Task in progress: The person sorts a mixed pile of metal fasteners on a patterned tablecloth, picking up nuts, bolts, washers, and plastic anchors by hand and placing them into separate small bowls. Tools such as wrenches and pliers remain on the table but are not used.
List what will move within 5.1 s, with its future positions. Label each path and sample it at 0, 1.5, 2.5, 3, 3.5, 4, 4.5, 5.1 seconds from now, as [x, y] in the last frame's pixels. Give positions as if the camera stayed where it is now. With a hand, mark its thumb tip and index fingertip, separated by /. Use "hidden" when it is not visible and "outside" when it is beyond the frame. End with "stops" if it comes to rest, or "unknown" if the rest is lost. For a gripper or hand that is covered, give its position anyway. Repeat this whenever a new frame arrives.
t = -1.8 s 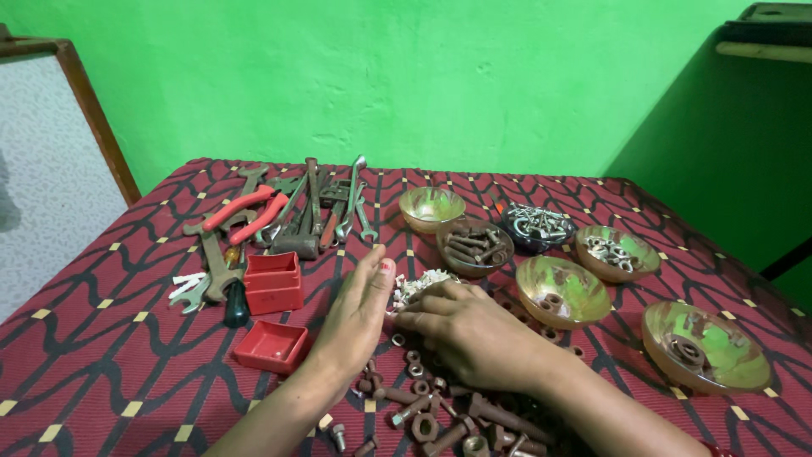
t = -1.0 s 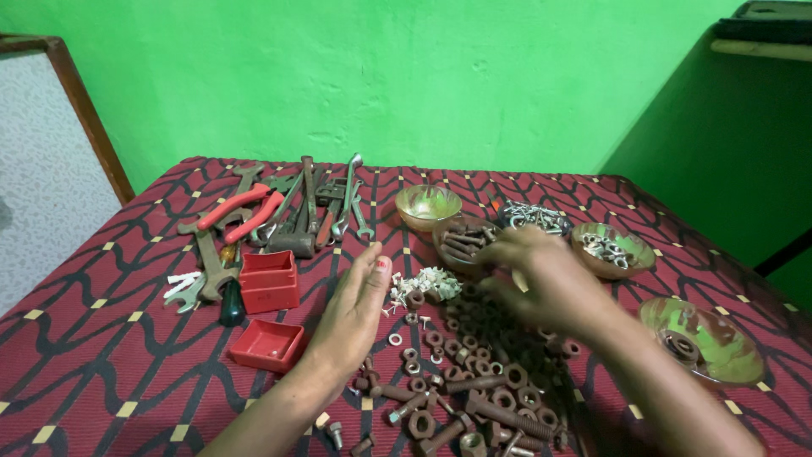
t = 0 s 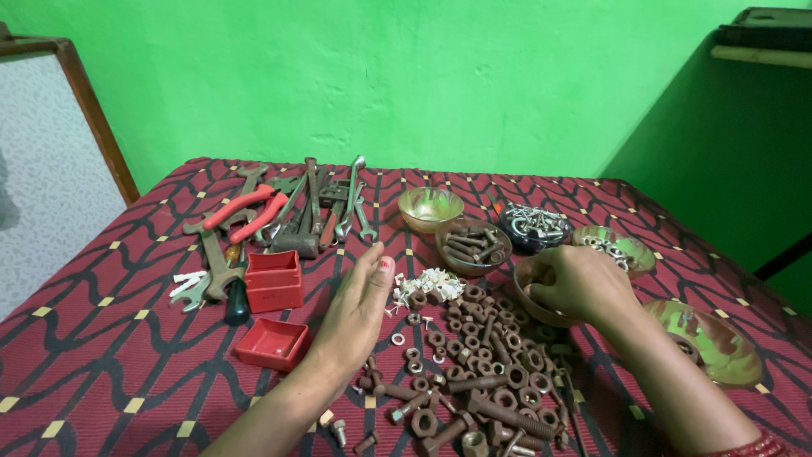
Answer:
rusty hex nut: [417, 300] [420, 311] [558, 271] [565, 289] hidden hidden hidden hidden
rusty hex nut: hidden hidden [454, 310] [454, 310] [454, 310] [451, 310] [448, 309] [525, 253]
right hand: [534, 291]/[529, 271] [443, 334]/[424, 314] [568, 275]/[565, 258] [575, 289]/[563, 284] [532, 271]/[522, 259] [461, 322]/[445, 295] [459, 318]/[447, 301] [534, 253]/[525, 242]

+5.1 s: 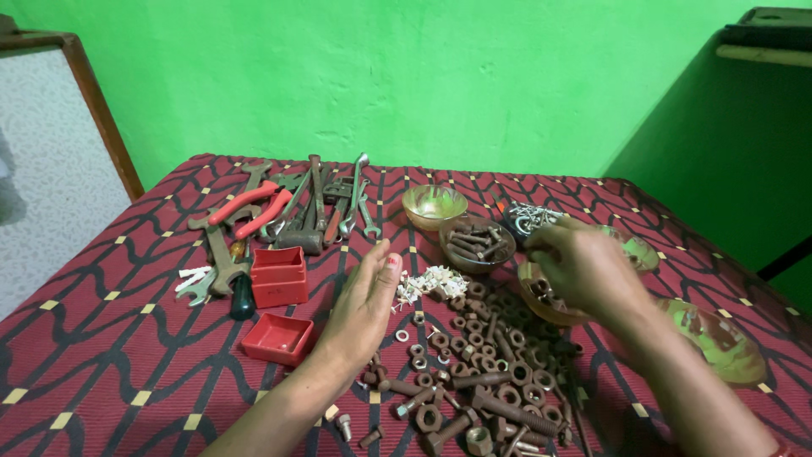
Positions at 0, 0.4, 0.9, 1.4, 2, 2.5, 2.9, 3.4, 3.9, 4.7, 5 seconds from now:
rusty hex nut: [529, 253] [558, 269] [554, 281] hidden hidden hidden hidden hidden hidden hidden hidden
rusty hex nut: hidden hidden hidden hidden hidden [409, 319] [458, 289] [554, 258] [559, 272] hidden hidden
left hand: [393, 259]/[384, 241] [391, 258]/[384, 241] [391, 259]/[382, 241] [382, 255]/[382, 249] [372, 250]/[383, 247] [367, 250]/[376, 245] [371, 250]/[376, 255] [371, 249]/[376, 255] [383, 266]/[397, 253] [390, 270]/[394, 252] [393, 271]/[395, 251]
right hand: [539, 252]/[529, 242] [568, 274]/[562, 264] [560, 282]/[554, 271] [538, 256]/[538, 242] [428, 344]/[390, 317] [422, 349]/[406, 327] [468, 293]/[465, 278] [564, 260]/[559, 249] [563, 277]/[562, 265] [475, 305]/[469, 293] [446, 349]/[435, 327]

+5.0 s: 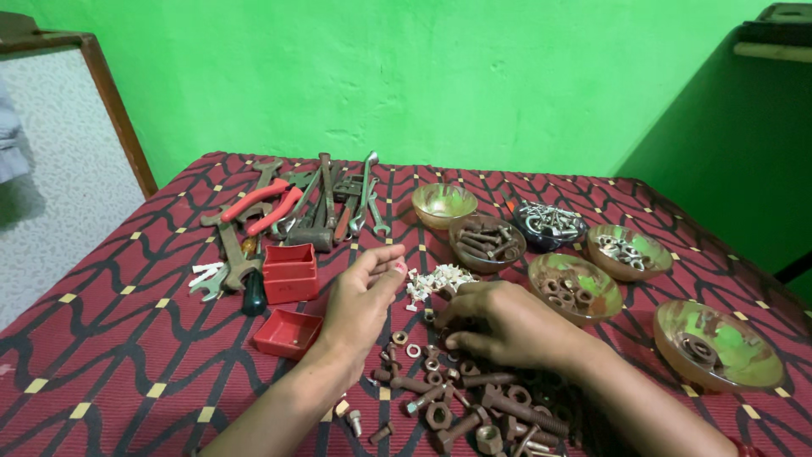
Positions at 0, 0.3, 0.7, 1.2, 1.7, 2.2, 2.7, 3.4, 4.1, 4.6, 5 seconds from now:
rusty hex nut: [446, 337] [444, 338] [481, 286] [562, 269] [572, 269] hidden hidden hidden hidden hidden hidden
rusty hex nut: hidden hidden hidden [466, 341] [466, 341] [466, 341] [467, 335] [466, 348] [530, 273] [551, 276] [544, 274]
right hand: [455, 346]/[443, 324] [454, 349]/[432, 319] [491, 294]/[484, 284] [565, 277]/[567, 260] [579, 273]/[575, 259] [553, 262]/[545, 246] [472, 343]/[467, 331] [478, 360]/[446, 338] [542, 283]/[530, 263] [555, 279]/[555, 266] [549, 276]/[547, 264]

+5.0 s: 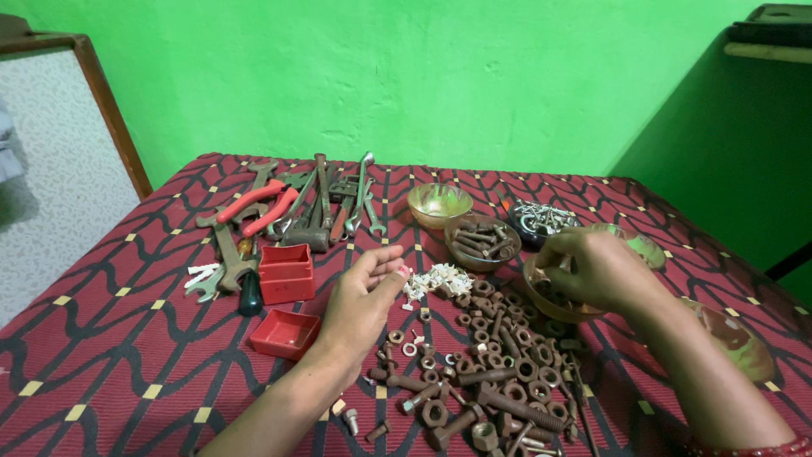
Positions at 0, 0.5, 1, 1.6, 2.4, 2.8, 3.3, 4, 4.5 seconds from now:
rusty hex nut: hidden hidden hidden [523, 370] [525, 301] [568, 253] [552, 267] hidden hidden
right hand: [546, 274]/[544, 263] [506, 312]/[495, 297] [494, 354]/[469, 343] [540, 386]/[506, 356] [542, 309]/[525, 296] [574, 259]/[578, 243] [556, 271]/[557, 253] [514, 271]/[514, 253] [496, 285]/[486, 260]

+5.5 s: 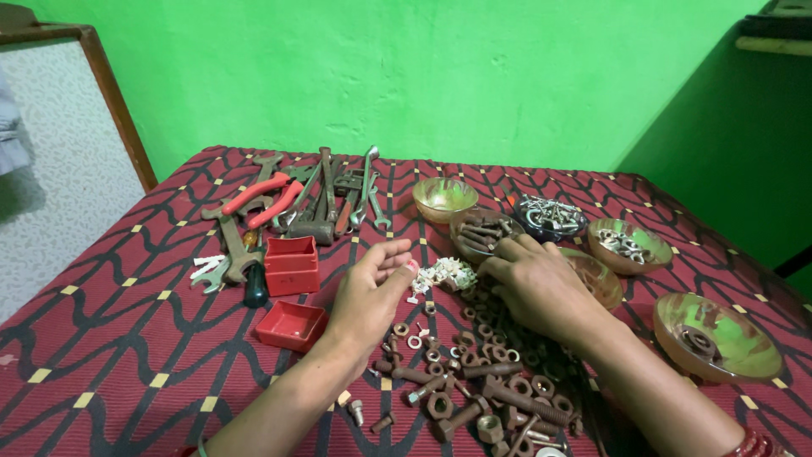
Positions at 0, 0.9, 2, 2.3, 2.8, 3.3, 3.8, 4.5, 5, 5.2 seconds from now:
rusty hex nut: [486, 283] [571, 251] hidden hidden hidden hidden hidden hidden hidden hidden
rusty hex nut: hidden [466, 339] [466, 339] [466, 339] [459, 331] [535, 255] [561, 272] hidden hidden hidden
rusty hex nut: hidden hidden hidden hidden hidden hidden hidden hidden [519, 325] [523, 287]
right hand: [500, 287]/[485, 273] [576, 254]/[583, 238] [540, 263]/[546, 240] [482, 320]/[476, 298] [469, 339]/[461, 323] [538, 258]/[535, 243] [568, 276]/[568, 266] [523, 309]/[516, 290] [526, 338]/[518, 314] [539, 298]/[519, 273]

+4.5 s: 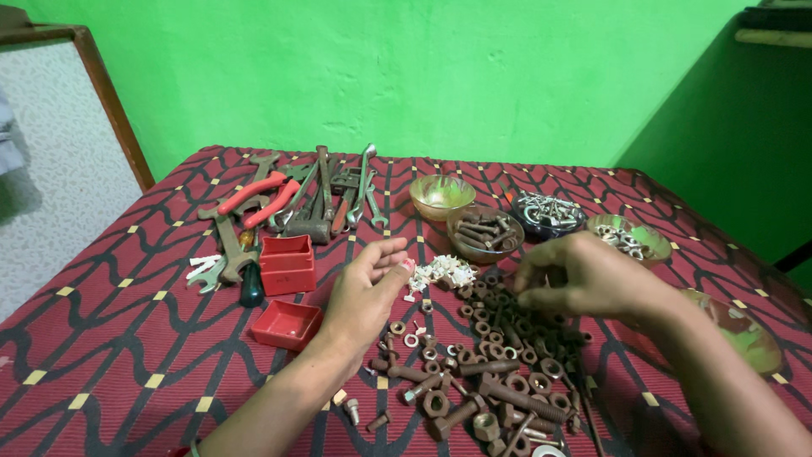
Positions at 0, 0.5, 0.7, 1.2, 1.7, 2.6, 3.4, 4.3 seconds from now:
rusty hex nut: hidden [519, 321] [522, 284] [558, 249] [544, 261] hidden hidden hidden
rusty hex nut: hidden hidden hidden hidden hidden [548, 334] [533, 322] [587, 259]
right hand: [522, 306]/[515, 287] [525, 334]/[517, 311] [538, 295]/[518, 270] [560, 260]/[562, 237] [546, 267]/[546, 249] [552, 346]/[544, 326] [537, 332]/[528, 311] [599, 266]/[593, 250]

